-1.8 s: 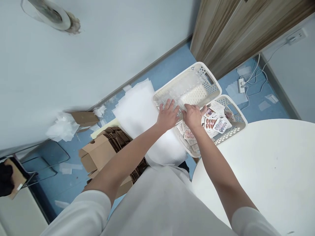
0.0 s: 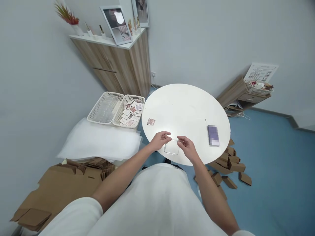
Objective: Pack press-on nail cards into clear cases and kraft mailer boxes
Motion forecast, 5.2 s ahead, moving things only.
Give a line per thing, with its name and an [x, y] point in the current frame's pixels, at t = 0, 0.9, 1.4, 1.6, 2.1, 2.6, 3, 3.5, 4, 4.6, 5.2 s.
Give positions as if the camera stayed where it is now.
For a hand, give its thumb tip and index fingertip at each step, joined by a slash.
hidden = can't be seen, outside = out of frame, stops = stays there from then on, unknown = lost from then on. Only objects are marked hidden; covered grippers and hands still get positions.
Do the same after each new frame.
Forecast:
clear plastic hinged case: [172, 146] [185, 138] [188, 138] [189, 138] [191, 138] [191, 138] [191, 137] [190, 138] [186, 138] [183, 141] [183, 141]
left hand: [172, 139]/[171, 135] [183, 135]/[181, 132] [186, 147]/[182, 130] [188, 146]/[184, 131] [190, 146]/[187, 131] [190, 147]/[187, 132] [190, 145]/[186, 130] [185, 143]/[184, 138] [182, 146]/[180, 142] [178, 147]/[177, 144] [180, 149]/[176, 145]
right hand: [178, 142]/[176, 139] [190, 148]/[190, 136] [191, 146]/[191, 135] [191, 146]/[192, 135] [194, 147]/[194, 136] [195, 146]/[194, 136] [194, 144]/[194, 134] [198, 134]/[194, 132] [195, 139]/[193, 136] [189, 146]/[187, 143] [190, 147]/[187, 145]

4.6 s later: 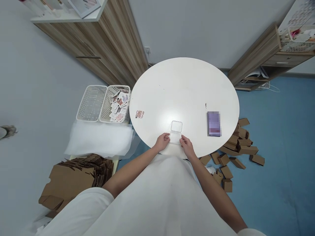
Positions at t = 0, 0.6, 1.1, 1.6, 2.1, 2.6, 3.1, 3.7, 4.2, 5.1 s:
clear plastic hinged case: [176, 133] [176, 133] [177, 124] stops
press-on nail card: [140, 114] [140, 114] [140, 114] [140, 114] [140, 114] [139, 115] [139, 115] [139, 115] [140, 115] [157, 126]
left hand: [170, 141]/[170, 136] [172, 142]/[170, 137] [173, 137]/[171, 130] [172, 137]/[170, 130] [140, 127]/[139, 122] [137, 122]/[137, 115] [136, 121]/[137, 114] [136, 121]/[137, 115] [136, 121]/[137, 115] [152, 132]/[154, 119]
right hand: [181, 140]/[181, 135] [182, 141]/[181, 137] [183, 134]/[182, 131] [184, 134]/[183, 131] [160, 131]/[161, 129] [140, 119]/[143, 114] [140, 118]/[144, 113] [138, 118]/[145, 111] [140, 118]/[145, 111] [159, 130]/[164, 122]

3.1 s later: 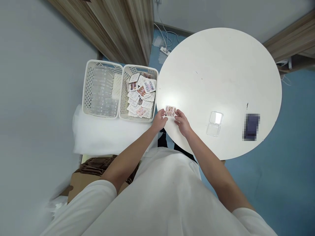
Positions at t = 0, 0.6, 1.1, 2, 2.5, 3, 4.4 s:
clear plastic hinged case: [215, 124] [215, 124] [215, 124] [215, 124] [215, 124] [214, 124] [212, 131]
press-on nail card: [170, 111] [170, 111] [171, 112] [197, 128] [212, 132] [210, 129] [209, 136]
left hand: [167, 119]/[164, 109] [167, 119]/[165, 109] [167, 119]/[165, 109] [191, 135]/[193, 120] [207, 139]/[210, 127] [206, 135]/[208, 124] [210, 134]/[204, 134]
right hand: [176, 118]/[177, 109] [173, 117]/[177, 107] [174, 117]/[177, 106] [201, 134]/[203, 124] [215, 140]/[217, 128] [215, 135]/[215, 125] [215, 140]/[214, 130]

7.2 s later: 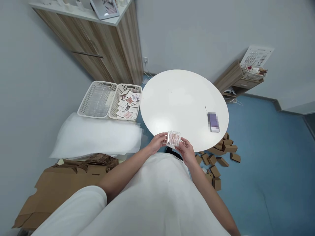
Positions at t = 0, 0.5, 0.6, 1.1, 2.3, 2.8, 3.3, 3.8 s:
clear plastic hinged case: [173, 138] [181, 133] [183, 132] [184, 130] [186, 124] stops
press-on nail card: [173, 139] [181, 133] [183, 133] [184, 130] [186, 124] stops
left hand: [168, 137]/[170, 135] [179, 138]/[176, 136] [181, 137]/[177, 135] [182, 134]/[178, 129] [184, 131]/[180, 126] [182, 135]/[177, 129] [161, 137]/[159, 133] [127, 135]/[120, 133]
right hand: [180, 142]/[181, 139] [187, 137]/[187, 134] [188, 136]/[188, 133] [188, 134]/[189, 130] [190, 131]/[190, 126] [189, 131]/[190, 126] [185, 133]/[192, 127] [141, 135]/[140, 131]

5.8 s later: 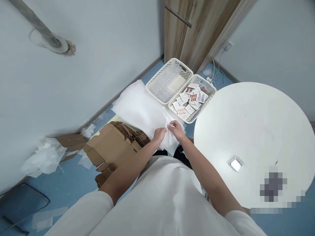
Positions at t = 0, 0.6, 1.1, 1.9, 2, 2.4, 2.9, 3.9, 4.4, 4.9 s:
clear plastic hinged case: [236, 164] [236, 164] [234, 161] [231, 158] [227, 155] [216, 144] stops
press-on nail card: [236, 164] [236, 164] hidden hidden hidden [217, 144] stops
white foam wrap sheet: [147, 115] [157, 120] [225, 146] [232, 163] [231, 160] [226, 153] [232, 154] [230, 148] stops
left hand: [166, 131]/[163, 134] [187, 146]/[186, 143] [220, 165]/[219, 150] [222, 169]/[231, 161] [219, 166]/[228, 158] [211, 155]/[216, 145] [216, 169]/[220, 162] [215, 167]/[220, 159] [211, 153]/[209, 141] [210, 148]/[209, 142]
right hand: [169, 126]/[170, 124] [192, 141]/[186, 133] [252, 176]/[255, 164] [248, 187]/[250, 178] [245, 184]/[248, 175] [236, 172]/[243, 166] [240, 172]/[247, 168] [228, 172]/[232, 165] [221, 161]/[224, 154] [214, 153]/[217, 147]

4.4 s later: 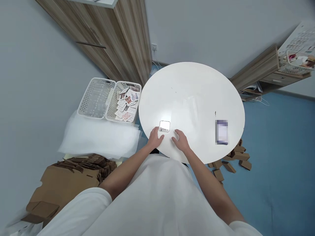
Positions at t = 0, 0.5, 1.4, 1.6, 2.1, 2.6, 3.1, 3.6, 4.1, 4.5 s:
clear plastic hinged case: [164, 127] [164, 127] [187, 141] [186, 141] [185, 141] [185, 141] [186, 147] [187, 144] [185, 138] [183, 137]
press-on nail card: [164, 127] [164, 127] [187, 141] [186, 142] [186, 142] [185, 142] [186, 148] hidden hidden hidden
white foam wrap sheet: [184, 123] [184, 123] [184, 123] [184, 123] [183, 123] [184, 124] [186, 129] [187, 126] [184, 121] [182, 120]
left hand: [163, 136]/[159, 127] [161, 133]/[161, 127] [182, 148]/[182, 141] [182, 148]/[182, 142] [181, 151]/[185, 143] [181, 150]/[186, 143] [180, 150]/[184, 148] [183, 145]/[184, 142] [179, 136]/[179, 138] [176, 136]/[176, 137]
right hand: [173, 138]/[175, 130] [166, 134]/[168, 128] [194, 149]/[190, 142] [193, 150]/[189, 142] [190, 149]/[187, 142] [189, 148]/[187, 143] [190, 154]/[187, 146] [194, 148]/[191, 143] [192, 136]/[188, 134] [192, 135]/[188, 134]

